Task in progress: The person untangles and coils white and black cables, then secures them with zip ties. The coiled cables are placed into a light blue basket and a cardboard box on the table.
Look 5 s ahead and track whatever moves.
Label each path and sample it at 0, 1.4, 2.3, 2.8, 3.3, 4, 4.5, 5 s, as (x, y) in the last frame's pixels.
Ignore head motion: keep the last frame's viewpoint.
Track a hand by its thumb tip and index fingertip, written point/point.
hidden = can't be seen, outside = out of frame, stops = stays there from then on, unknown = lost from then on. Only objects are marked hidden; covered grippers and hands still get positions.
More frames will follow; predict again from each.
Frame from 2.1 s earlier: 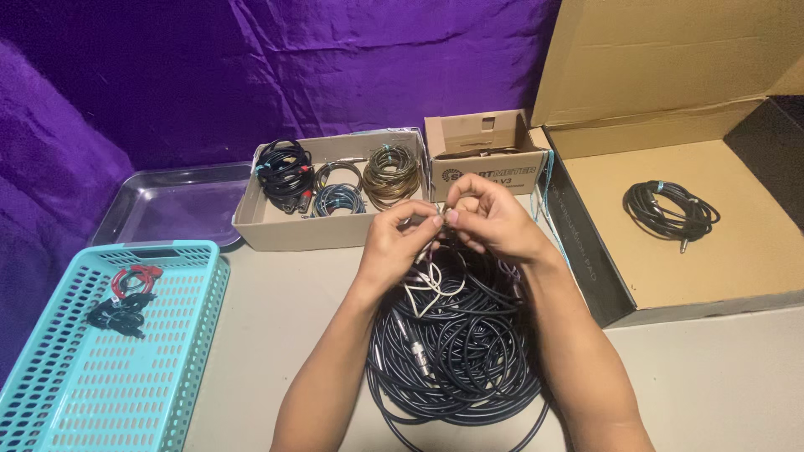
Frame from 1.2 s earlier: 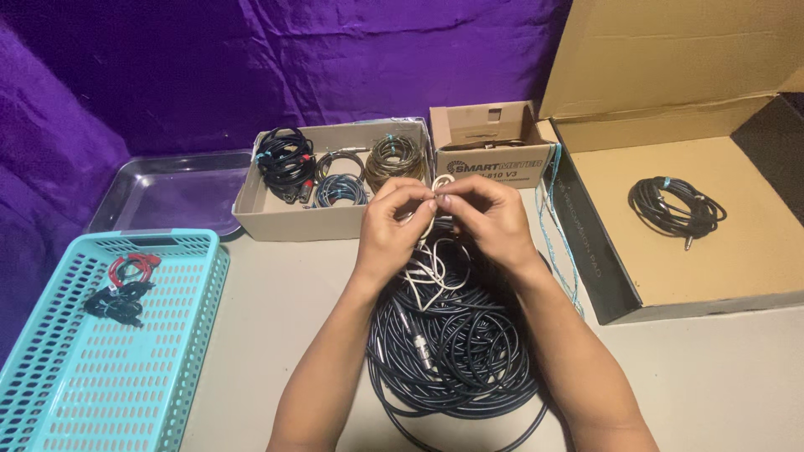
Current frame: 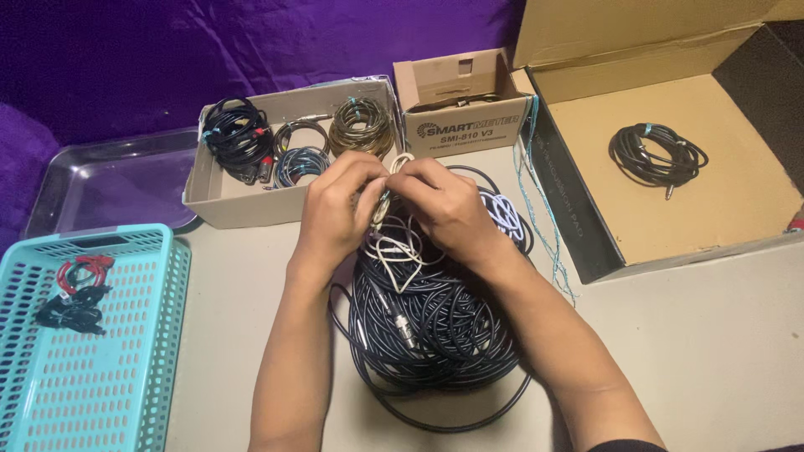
cream cable bundle with blue tie: (387, 191) (400, 186) (401, 176) (410, 183) (410, 182) (402, 172) (404, 170) (408, 164)
left hand: (383, 181)/(381, 173) (392, 174)/(392, 167) (394, 171)/(392, 163) (402, 178)/(397, 162) (402, 179)/(400, 167) (388, 174)/(386, 172) (391, 174)/(394, 165) (393, 185)/(399, 160)
right hand: (403, 199)/(391, 179) (410, 167)/(415, 160) (409, 178)/(412, 165) (422, 177)/(419, 174) (418, 173)/(415, 172) (417, 167)/(416, 172) (422, 166)/(418, 172) (433, 154)/(439, 111)

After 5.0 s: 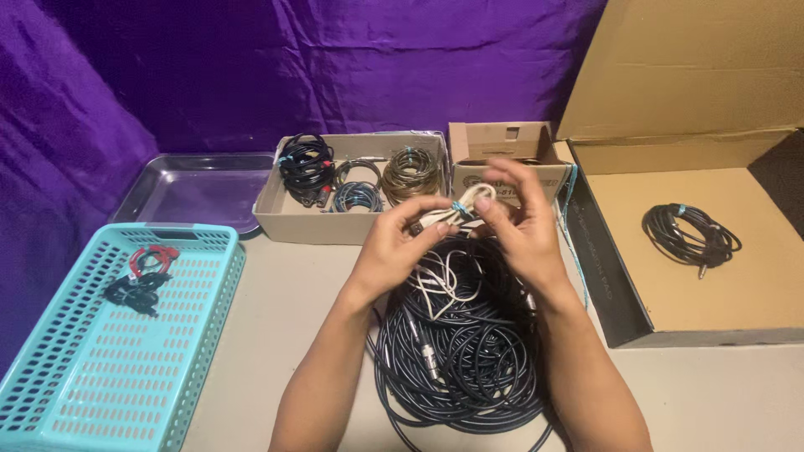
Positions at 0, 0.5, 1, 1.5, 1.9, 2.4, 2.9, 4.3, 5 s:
cream cable bundle with blue tie: (460, 210) (356, 238) (159, 278) (127, 285) (135, 273) (139, 304) (139, 326) (121, 325) (121, 325)
lavender-white folded cable: (539, 278) (539, 278) (539, 278) (539, 278) (539, 278) (539, 278) (539, 278) (539, 278) (519, 258)
left hand: (444, 225)/(452, 205) (345, 230)/(346, 207) (142, 271)/(135, 270) (107, 293)/(105, 278) (128, 293)/(112, 274) (102, 300)/(114, 304) (130, 330)/(136, 322) (438, 245)/(436, 228) (451, 291)/(447, 273)
right hand: (484, 203)/(492, 169) (402, 239)/(394, 225) (214, 274)/(214, 263) (161, 282)/(161, 277) (168, 265)/(170, 265) (167, 297)/(165, 291) (164, 317)/(166, 318) (461, 240)/(461, 238) (511, 272)/(513, 244)

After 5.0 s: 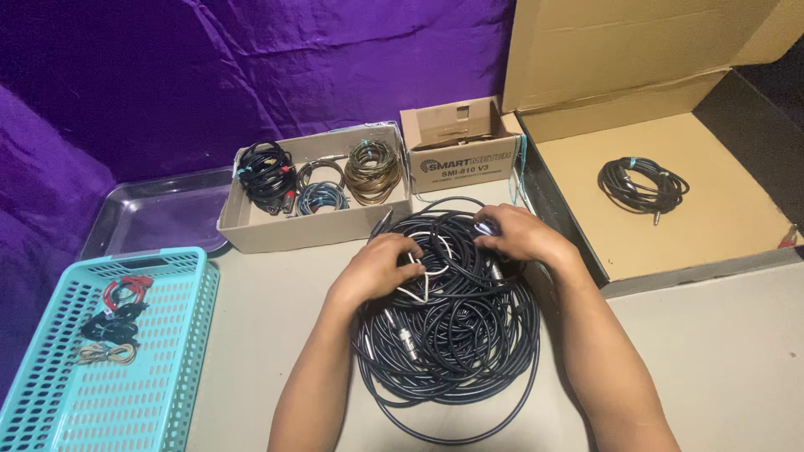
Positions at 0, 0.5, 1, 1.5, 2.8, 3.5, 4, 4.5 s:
off-white USB cable: (423, 264) (386, 221) (375, 192) (379, 186) (413, 189) (410, 181) (418, 191) (427, 201)
lavender-white folded cable: (486, 230) (483, 215) (403, 269) (415, 275) (417, 264) stops
left hand: (423, 271)/(417, 254) (369, 215)/(369, 215) (345, 186)/(349, 185) (353, 176)/(357, 176) (389, 202)/(390, 152) (370, 170)/(376, 166) (372, 165)/(375, 157) (396, 184)/(408, 161)
right hand: (479, 244)/(479, 218) (485, 212)/(482, 191) (402, 266)/(403, 235) (418, 268)/(419, 245) (414, 178)/(419, 168) (435, 172)/(439, 181) (438, 227)/(434, 199) (447, 162)/(446, 142)

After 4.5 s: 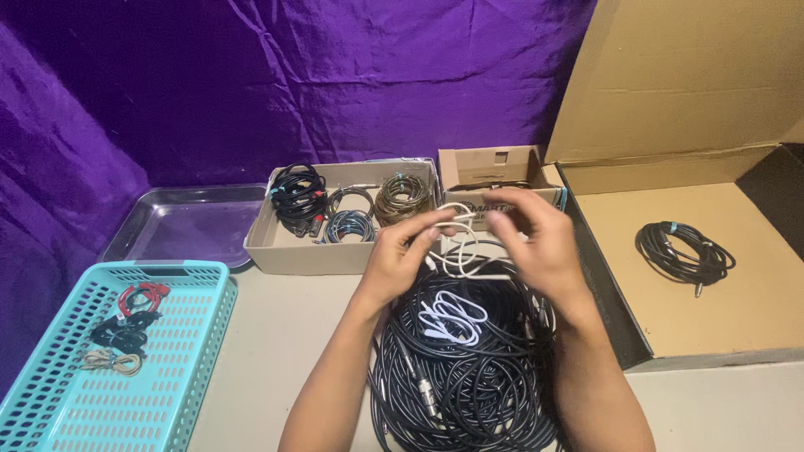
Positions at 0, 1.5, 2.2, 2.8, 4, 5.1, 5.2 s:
off-white USB cable: (459, 245) (456, 274) (417, 242) (437, 249) (427, 224) (421, 252) (429, 255)
left hand: (435, 231)/(450, 209) (444, 250)/(454, 256) (371, 203)/(398, 193) (415, 222)/(442, 225) (380, 225)/(418, 195) (405, 226)/(430, 209) (421, 238)/(440, 225)
right hand: (492, 216)/(492, 196) (467, 245)/(457, 219) (448, 276)/(441, 258) (458, 245)/(452, 247) (445, 232)/(442, 232) (440, 262)/(445, 258) (438, 259)/(447, 257)

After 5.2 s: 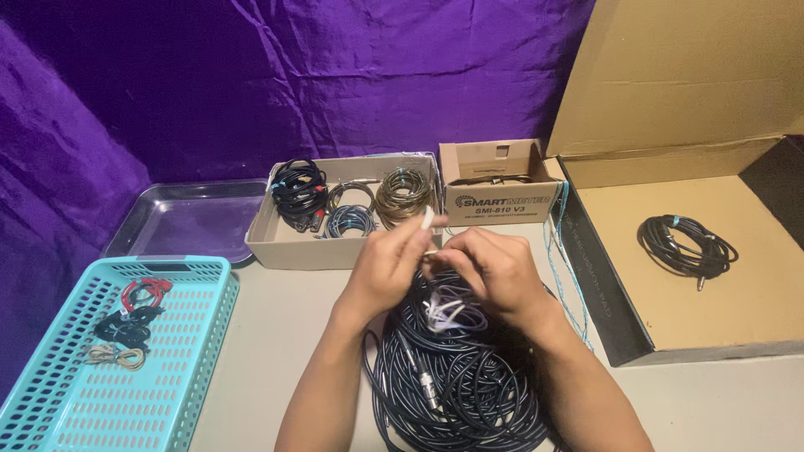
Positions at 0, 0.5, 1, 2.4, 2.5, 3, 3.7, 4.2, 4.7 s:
off-white USB cable: (432, 249) (456, 238) (454, 243) (377, 217) (379, 217) (439, 236) (405, 213) (363, 203) (420, 230)
left hand: (424, 232)/(443, 219) (436, 234)/(447, 232) (420, 252)/(428, 283) (346, 203)/(388, 195) (355, 204)/(394, 191) (436, 231)/(450, 233) (372, 210)/(415, 193) (326, 198)/(358, 168) (420, 228)/(436, 205)
right hand: (441, 252)/(450, 250) (478, 236)/(485, 229) (469, 233)/(468, 228) (429, 289)/(438, 287) (430, 293)/(443, 291) (456, 263)/(444, 262) (475, 215)/(482, 207) (454, 240)/(457, 234) (442, 273)/(438, 281)

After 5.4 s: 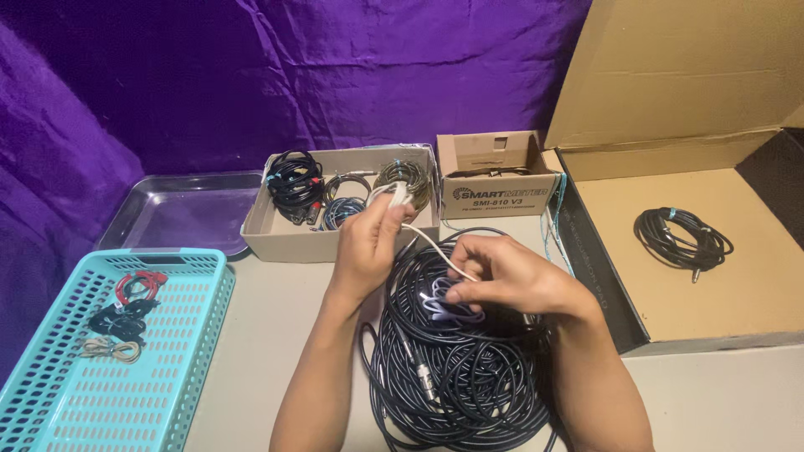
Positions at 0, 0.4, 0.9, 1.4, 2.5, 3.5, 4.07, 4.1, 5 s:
off-white USB cable: (400, 207) (431, 222) (409, 209) (392, 209) (450, 239) (437, 234) (447, 238) (447, 238) (454, 236)
left hand: (398, 204)/(408, 209) (419, 224)/(435, 241) (377, 199)/(419, 203) (361, 193)/(400, 182) (441, 233)/(452, 253) (427, 215)/(444, 232) (427, 225)/(430, 229) (430, 227)/(431, 230) (441, 220)/(450, 230)
right hand: (450, 297)/(458, 284) (474, 214)/(464, 215) (462, 217)/(464, 212) (436, 261)/(438, 256) (449, 251)/(440, 221) (452, 229)/(448, 213) (450, 230)/(451, 228) (449, 229)/(450, 229) (456, 225)/(466, 228)

